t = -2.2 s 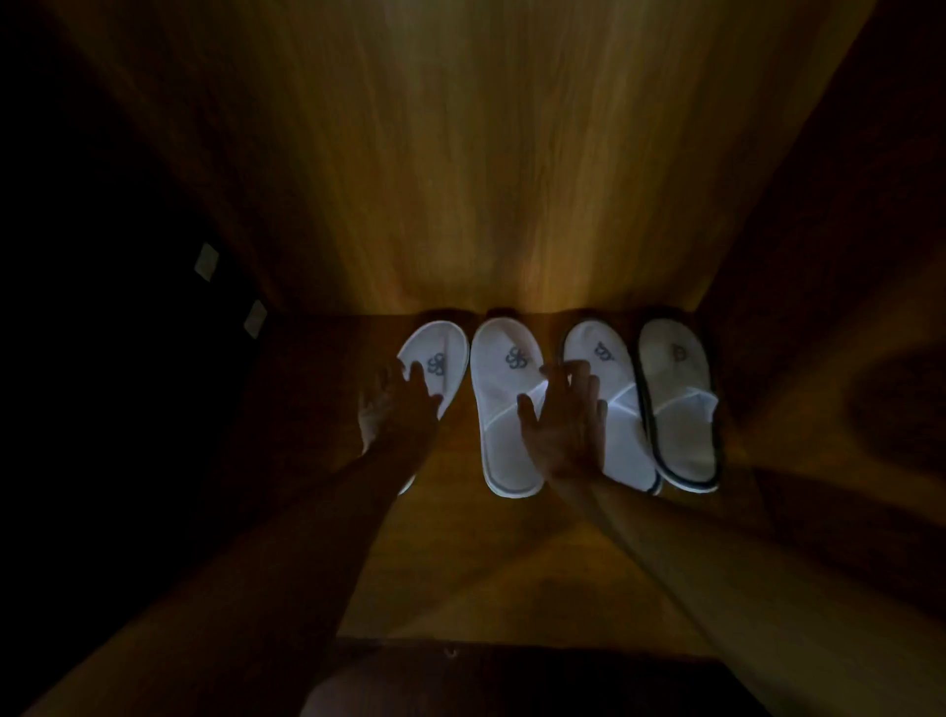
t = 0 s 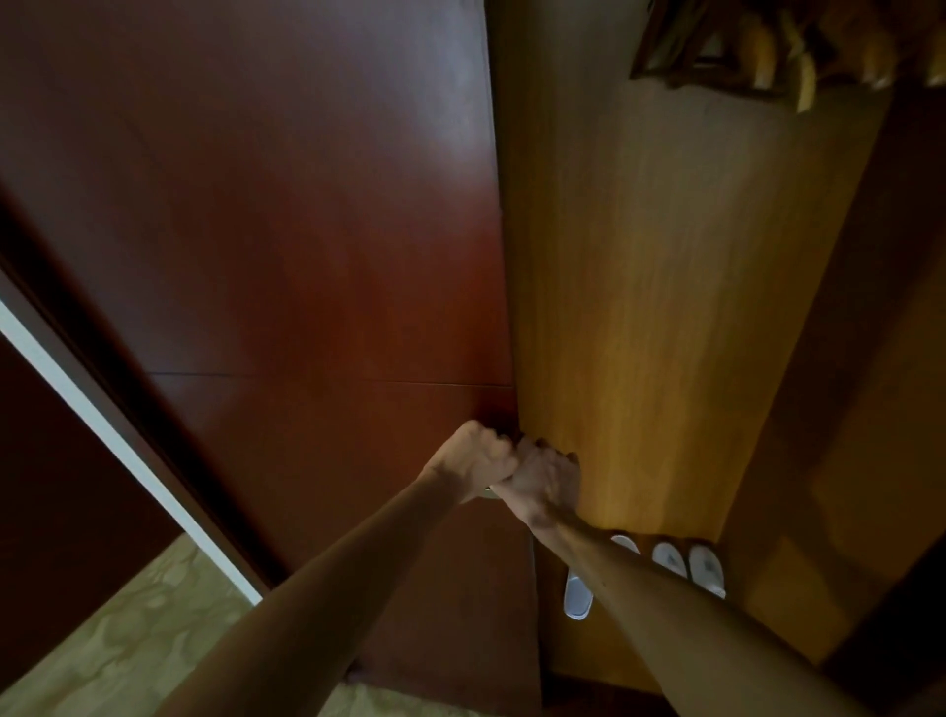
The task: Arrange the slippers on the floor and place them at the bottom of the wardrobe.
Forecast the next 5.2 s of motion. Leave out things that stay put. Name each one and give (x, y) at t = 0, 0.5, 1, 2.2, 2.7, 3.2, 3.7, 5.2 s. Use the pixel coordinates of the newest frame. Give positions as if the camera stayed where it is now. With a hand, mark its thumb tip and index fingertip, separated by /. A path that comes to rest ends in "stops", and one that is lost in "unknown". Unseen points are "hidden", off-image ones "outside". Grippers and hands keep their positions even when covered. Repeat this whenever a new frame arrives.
red-brown sliding wardrobe door (front panel): hidden (404, 327) (457, 322) (350, 381) (366, 385) (399, 384) (484, 390) (655, 403)
red-brown sliding wardrobe door (rear panel): hidden hidden (179, 366) (156, 367) (189, 369) (217, 365) (294, 361) (445, 371)

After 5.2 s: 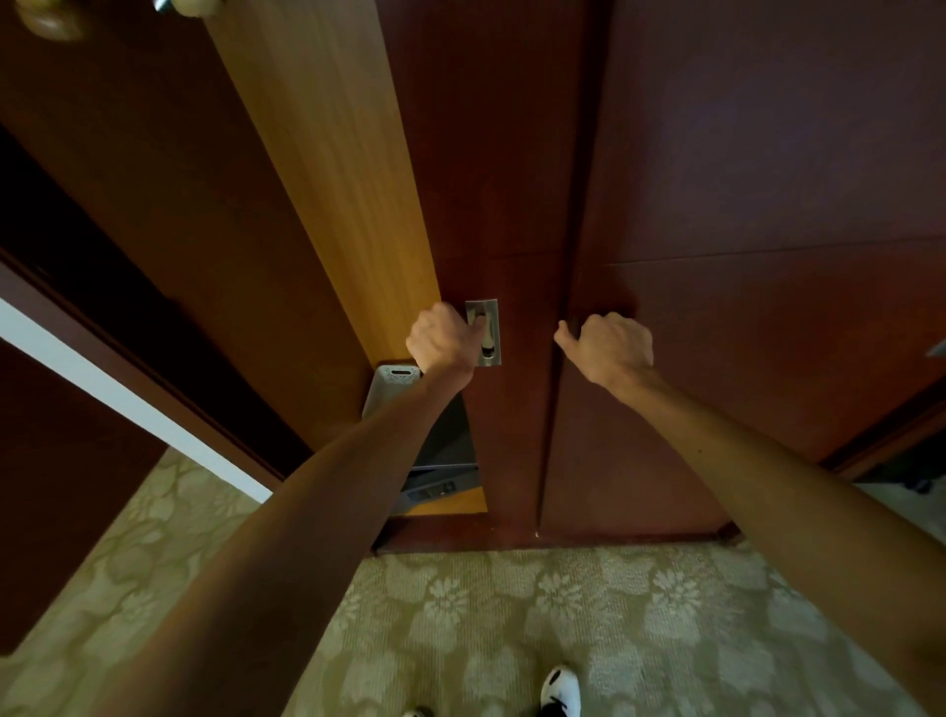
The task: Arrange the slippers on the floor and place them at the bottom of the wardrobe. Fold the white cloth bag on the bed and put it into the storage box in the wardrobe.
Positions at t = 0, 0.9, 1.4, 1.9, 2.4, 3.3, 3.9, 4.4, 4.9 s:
red-brown sliding wardrobe door (front panel): (746, 266) (713, 356) (713, 356) (713, 356) (713, 356) hidden hidden hidden hidden
left hand: (482, 313)/(457, 333) (508, 443)/(502, 449) (623, 702)/(614, 709) outside outside unknown
right hand: (562, 319)/(592, 360) (551, 458)/(576, 480) outside outside outside unknown

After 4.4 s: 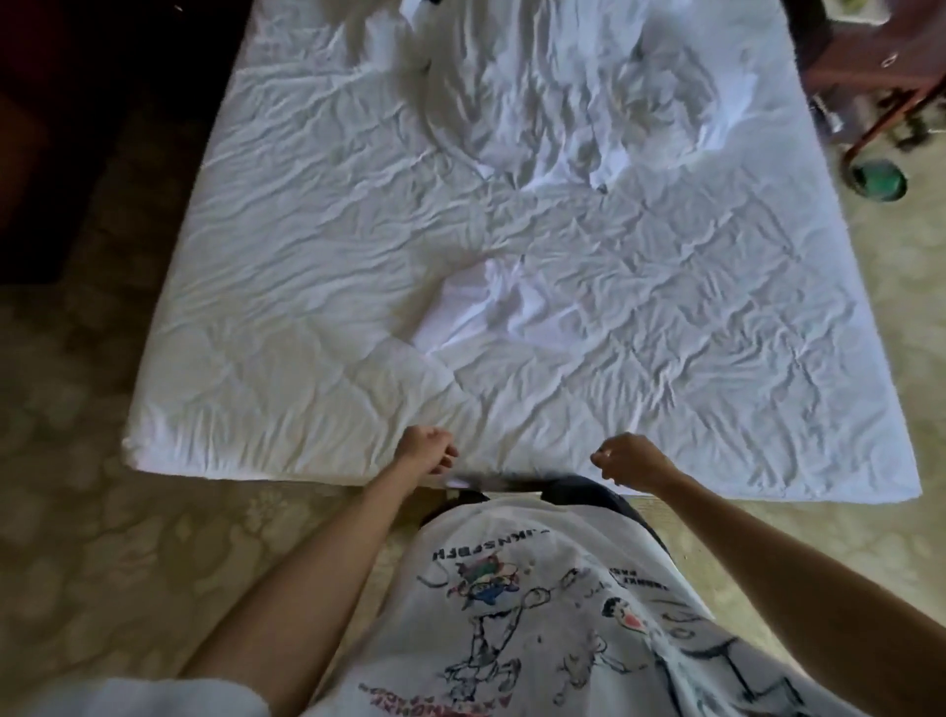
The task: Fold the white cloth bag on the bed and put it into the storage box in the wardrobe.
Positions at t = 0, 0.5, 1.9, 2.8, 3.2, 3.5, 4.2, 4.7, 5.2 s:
white cloth bag with pink zipper: (495, 308) (495, 308) (575, 205) (557, 303) (548, 336) (549, 337) (551, 341) (551, 341) (550, 309)
left hand: (447, 440)/(454, 451) (485, 367)/(493, 374) (523, 113)/(513, 124) (479, 346)/(478, 348) (485, 418)/(485, 419) (497, 437)/(484, 422) (489, 396)/(473, 397) (479, 269)/(460, 272) (477, 224)/(475, 229)
right hand: (598, 460)/(600, 472) (577, 352)/(579, 360) (704, 125)/(693, 150) (653, 352)/(652, 375) (631, 407)/(637, 432) (638, 406)/(639, 428) (629, 377)/(629, 394) (603, 256)/(620, 264) (601, 223)/(603, 232)

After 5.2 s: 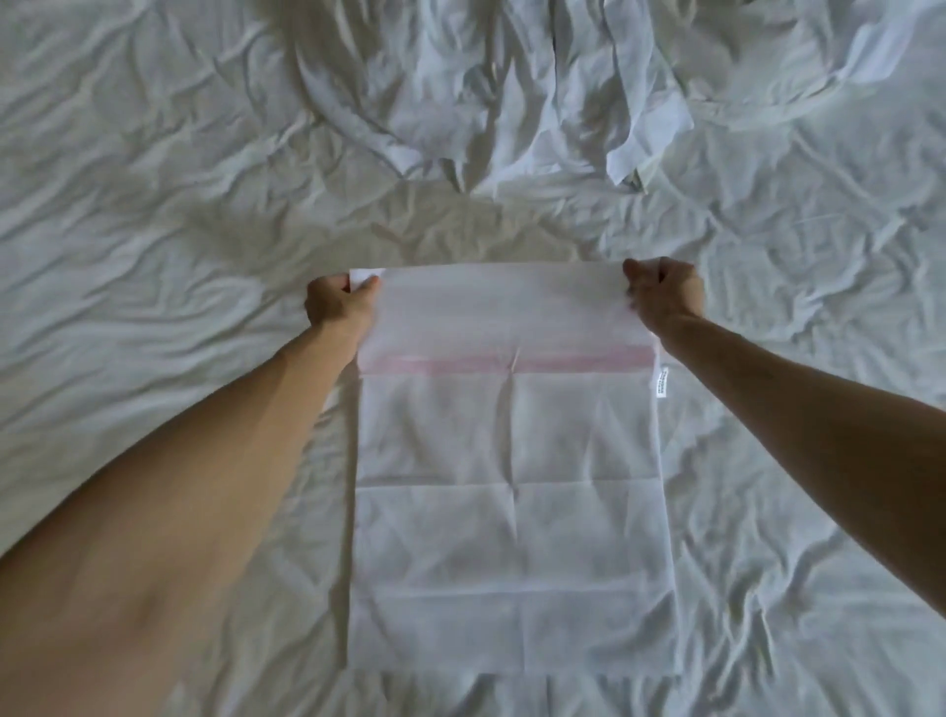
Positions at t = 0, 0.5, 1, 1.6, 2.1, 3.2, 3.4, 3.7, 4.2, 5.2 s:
white cloth bag with pink zipper: (514, 466) (521, 331) (522, 441) (520, 457) (514, 456) (553, 462) (592, 470) (594, 474) (595, 457) (598, 533)
left hand: (376, 279)/(372, 289) (367, 158)/(367, 177) (366, 455)/(354, 463) (371, 534)/(382, 517) (392, 385)/(379, 401) (506, 369)/(504, 392) (634, 383)/(630, 406) (671, 405)/(654, 429) (556, 382)/(523, 371) (540, 586)/(549, 559)
right hand: (625, 264)/(629, 285) (669, 122)/(666, 145) (687, 458)/(685, 468) (664, 488)/(668, 501) (571, 425)/(597, 415) (509, 494)/(503, 515) (617, 501)/(614, 519) (649, 508)/(664, 525) (620, 377)/(647, 381) (622, 609)/(639, 560)

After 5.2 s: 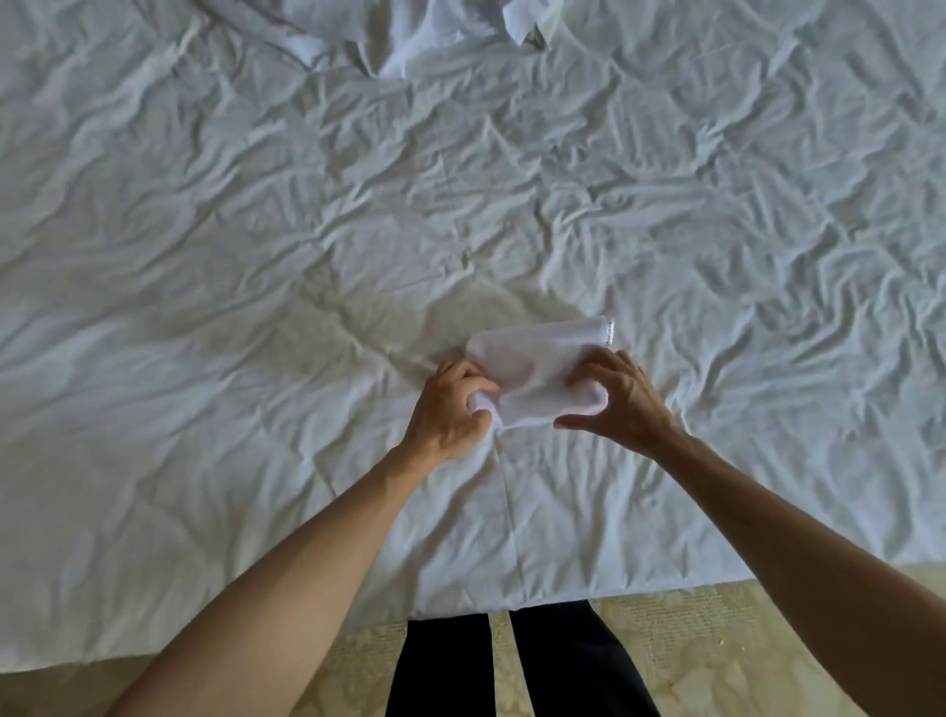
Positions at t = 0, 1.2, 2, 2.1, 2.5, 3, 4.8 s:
white cloth bag with pink zipper: (538, 373) (139, 652) outside outside outside outside outside
left hand: (485, 412)/(494, 396) (87, 701)/(118, 673) outside outside outside outside outside
right hand: (558, 422)/(572, 385) (144, 628)/(229, 597) outside outside outside outside outside

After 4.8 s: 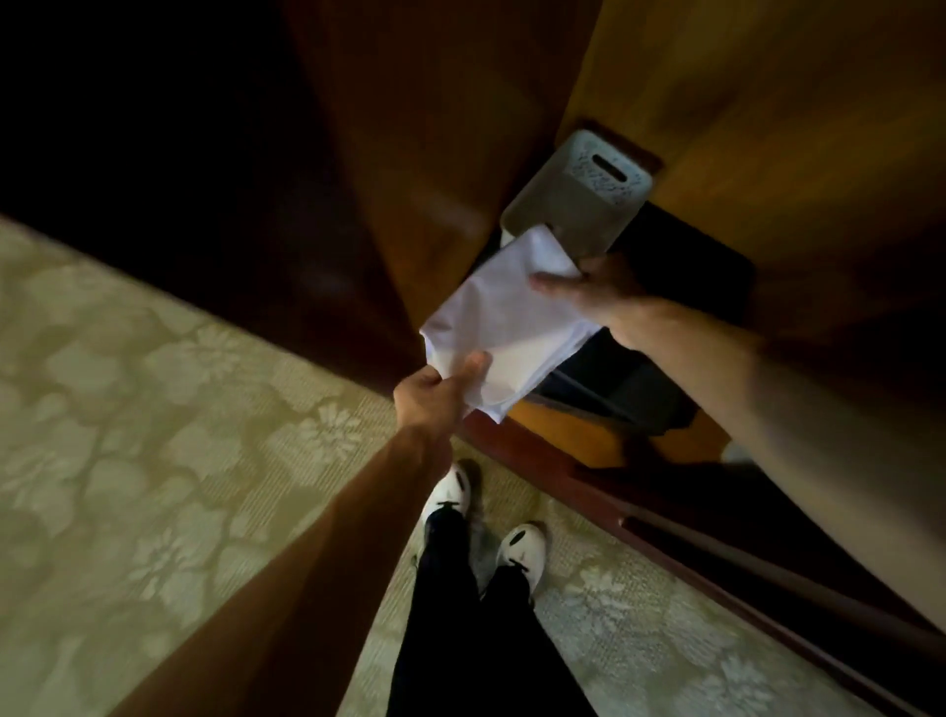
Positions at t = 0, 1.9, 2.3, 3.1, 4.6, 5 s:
white cloth bag with pink zipper: (507, 322) (603, 164) (584, 203) stops
left hand: (487, 361)/(478, 375) (615, 182)/(596, 205) (598, 267)/(593, 281) unknown
right hand: (524, 276)/(542, 285) (637, 125)/(642, 137) (630, 277)/(633, 288) unknown

